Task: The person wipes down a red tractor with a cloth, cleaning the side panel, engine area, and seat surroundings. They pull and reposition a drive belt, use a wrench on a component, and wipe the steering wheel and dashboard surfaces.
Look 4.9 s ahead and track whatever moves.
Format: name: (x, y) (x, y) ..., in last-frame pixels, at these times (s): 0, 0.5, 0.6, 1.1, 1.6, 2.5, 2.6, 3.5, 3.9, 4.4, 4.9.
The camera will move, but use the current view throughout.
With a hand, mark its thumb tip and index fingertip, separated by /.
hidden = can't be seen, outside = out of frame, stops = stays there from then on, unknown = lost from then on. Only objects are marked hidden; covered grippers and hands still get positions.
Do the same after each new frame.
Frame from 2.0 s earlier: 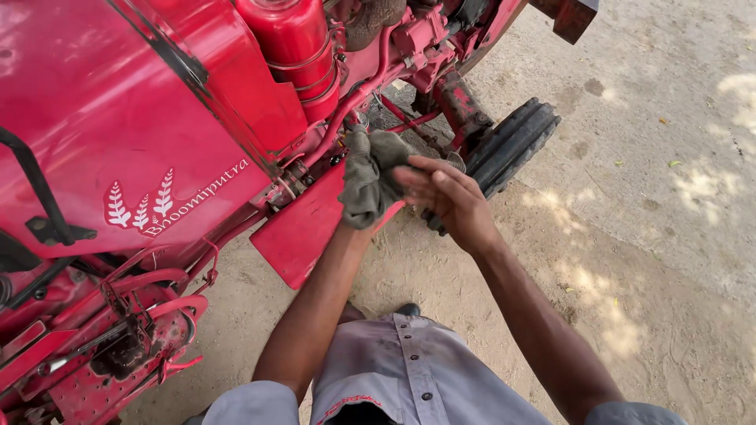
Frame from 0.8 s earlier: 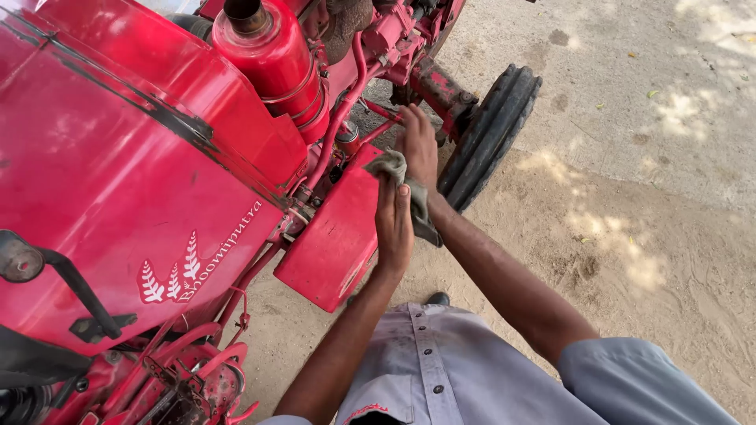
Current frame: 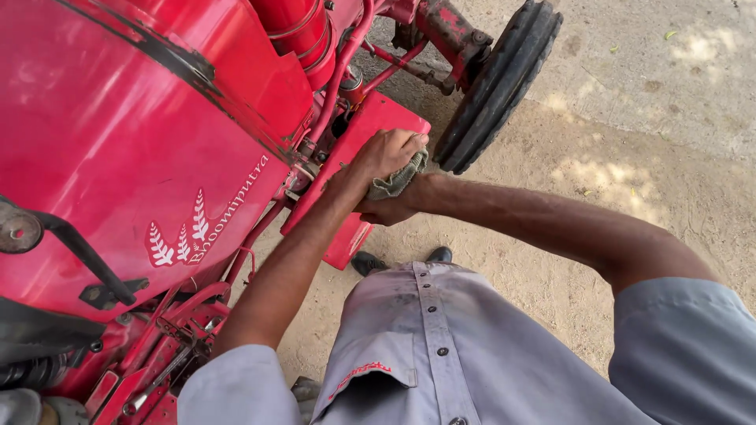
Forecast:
grey-green cloth: (397, 179) (388, 161) (383, 189) (366, 178) (403, 190) (310, 111) stops
thin wooden stick: hidden hidden hidden hidden hidden outside outside (378, 55) outside outside outside
left hand: (424, 137)/(414, 145) (391, 129)/(408, 150) (402, 140)/(416, 157) (363, 144)/(380, 131) (337, 150)/(379, 133) (536, 59)/(545, 67) (536, 59)/(544, 64) (364, 171)/(370, 177) (240, 354)/(247, 354) (116, 345)/(104, 346) (19, 321)/outside
right hand: (365, 220)/(349, 208) (382, 228)/(393, 218) (388, 222)/(400, 215) (381, 166)/(373, 137) (401, 145)/(407, 142) outside outside outside outside outside outside

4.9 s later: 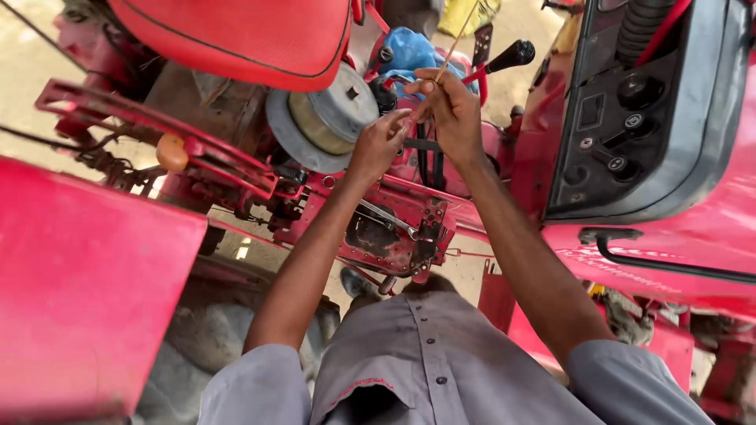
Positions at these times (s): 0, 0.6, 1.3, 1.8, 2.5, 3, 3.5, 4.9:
thin wooden stick: (446, 61) (386, 26) (412, 20) (407, 32) (392, 54) (385, 36) (398, 78) (420, 103)
left hand: (408, 132)/(407, 111) (405, 102)/(403, 100) (413, 86)/(416, 81) (409, 101)/(409, 101) (394, 126)/(396, 121) (388, 149)/(389, 144) (409, 152)/(416, 149) (411, 152)/(403, 147)
right hand: (430, 86)/(418, 77) (412, 72)/(411, 64) (408, 110)/(409, 109) (423, 104)/(416, 90) (407, 96)/(407, 92) (405, 97)/(408, 94) (405, 106)/(409, 92) (429, 136)/(426, 135)

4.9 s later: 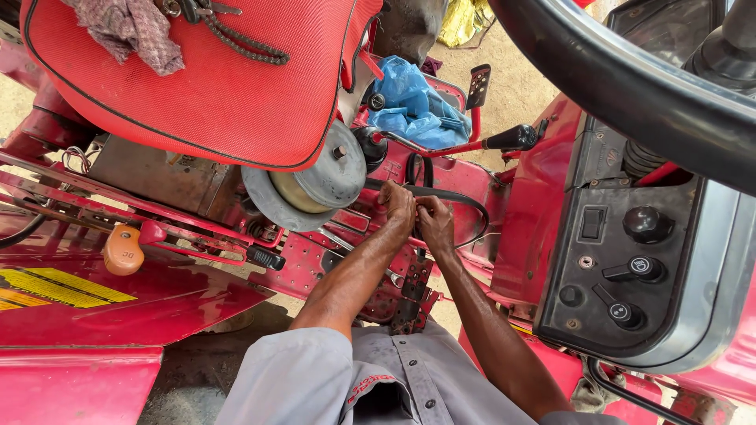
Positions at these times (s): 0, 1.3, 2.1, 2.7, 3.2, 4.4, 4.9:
thin wooden stick: (416, 203) (388, 117) (239, 72) (287, 320) (302, 301) (289, 307) (275, 308)
metal dipstick with black cap: hidden hidden hidden hidden hidden (343, 218) (309, 259)
left hand: (400, 211)/(391, 205) (416, 186)/(408, 168) (343, 158)/(339, 149) (221, 375)/(196, 376) (277, 413)/(279, 414) (316, 421)/(321, 421) (309, 419)/(314, 418)
right hand: (420, 204)/(417, 201) (423, 199)/(422, 194) (421, 220)/(417, 214) (382, 262)/(378, 258) (330, 313)/(326, 312) (357, 218)/(366, 214) (329, 283)/(330, 288)

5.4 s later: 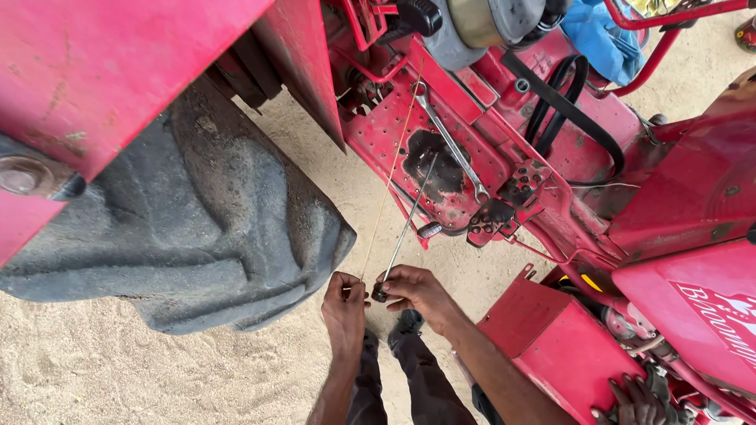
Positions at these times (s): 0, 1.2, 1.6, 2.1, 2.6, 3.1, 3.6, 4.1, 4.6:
thin wooden stick: (389, 183) (408, 177) (413, 182) (415, 180) (407, 208) (375, 236) (317, 270) hidden hidden
metal dipstick with black cap: (405, 230) (405, 227) (402, 229) (400, 229) (462, 208) (449, 164) (501, 156) (500, 114) (525, 119)
left hand: (358, 284)/(359, 289) (368, 288)/(372, 291) (368, 289)/(372, 293) (369, 290)/(371, 296) (330, 335)/(328, 338) (281, 375)/(285, 370) (187, 397)/(194, 389) unknown
right hand: (386, 284)/(380, 282) (385, 288)/(379, 288) (386, 288)/(379, 287) (386, 289)/(380, 290) (432, 269)/(427, 263) (408, 215)/(392, 209) (443, 209)/(417, 199) (450, 195)/(436, 192) (490, 193)/(473, 189)

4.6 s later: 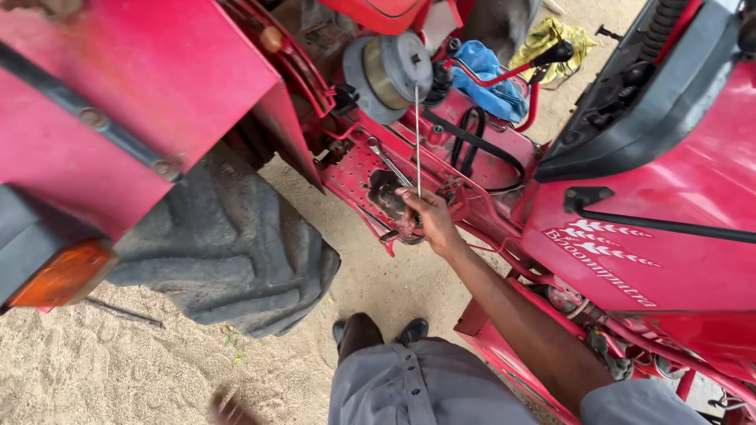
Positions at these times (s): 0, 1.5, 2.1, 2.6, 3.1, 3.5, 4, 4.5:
metal dipstick with black cap: (418, 148) (429, 108) (422, 106) (419, 112) (418, 113) (414, 111) (419, 113) (428, 106)
right hand: (407, 195)/(399, 196) (425, 166)/(431, 157) (419, 159)/(431, 158) (421, 162)/(432, 167) (422, 164)/(429, 164) (421, 162)/(430, 166) (421, 164)/(430, 166) (418, 162)/(430, 160)

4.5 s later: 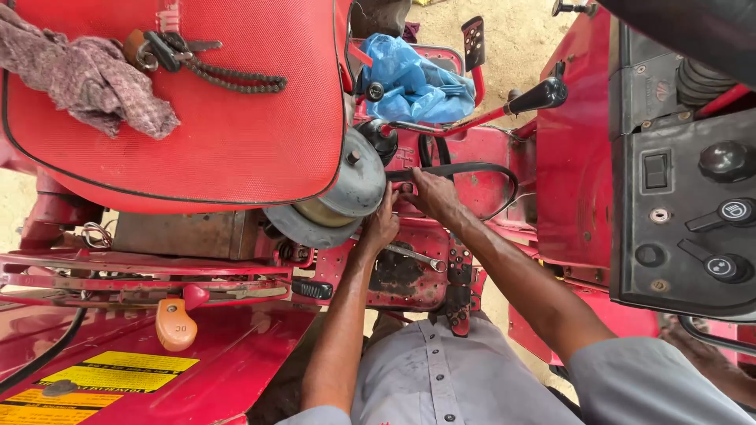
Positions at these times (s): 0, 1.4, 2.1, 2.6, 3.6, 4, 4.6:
metal dipstick with black cap: (405, 189) (382, 186) (394, 214) stops
silver wrench: (410, 254) (410, 254) (400, 254) (384, 326) (429, 294) (372, 277) (420, 294)
left hand: (392, 216)/(387, 181) (393, 210)/(389, 174) (399, 218)/(399, 190) (357, 254)/(343, 249) (408, 186)/(407, 186) stops
right hand: (404, 193)/(415, 183) (403, 179)/(418, 182) (425, 269)/(426, 259) (395, 310)/(395, 317) (445, 295)/(434, 291) (365, 290)/(357, 283) (438, 286)/(425, 297)

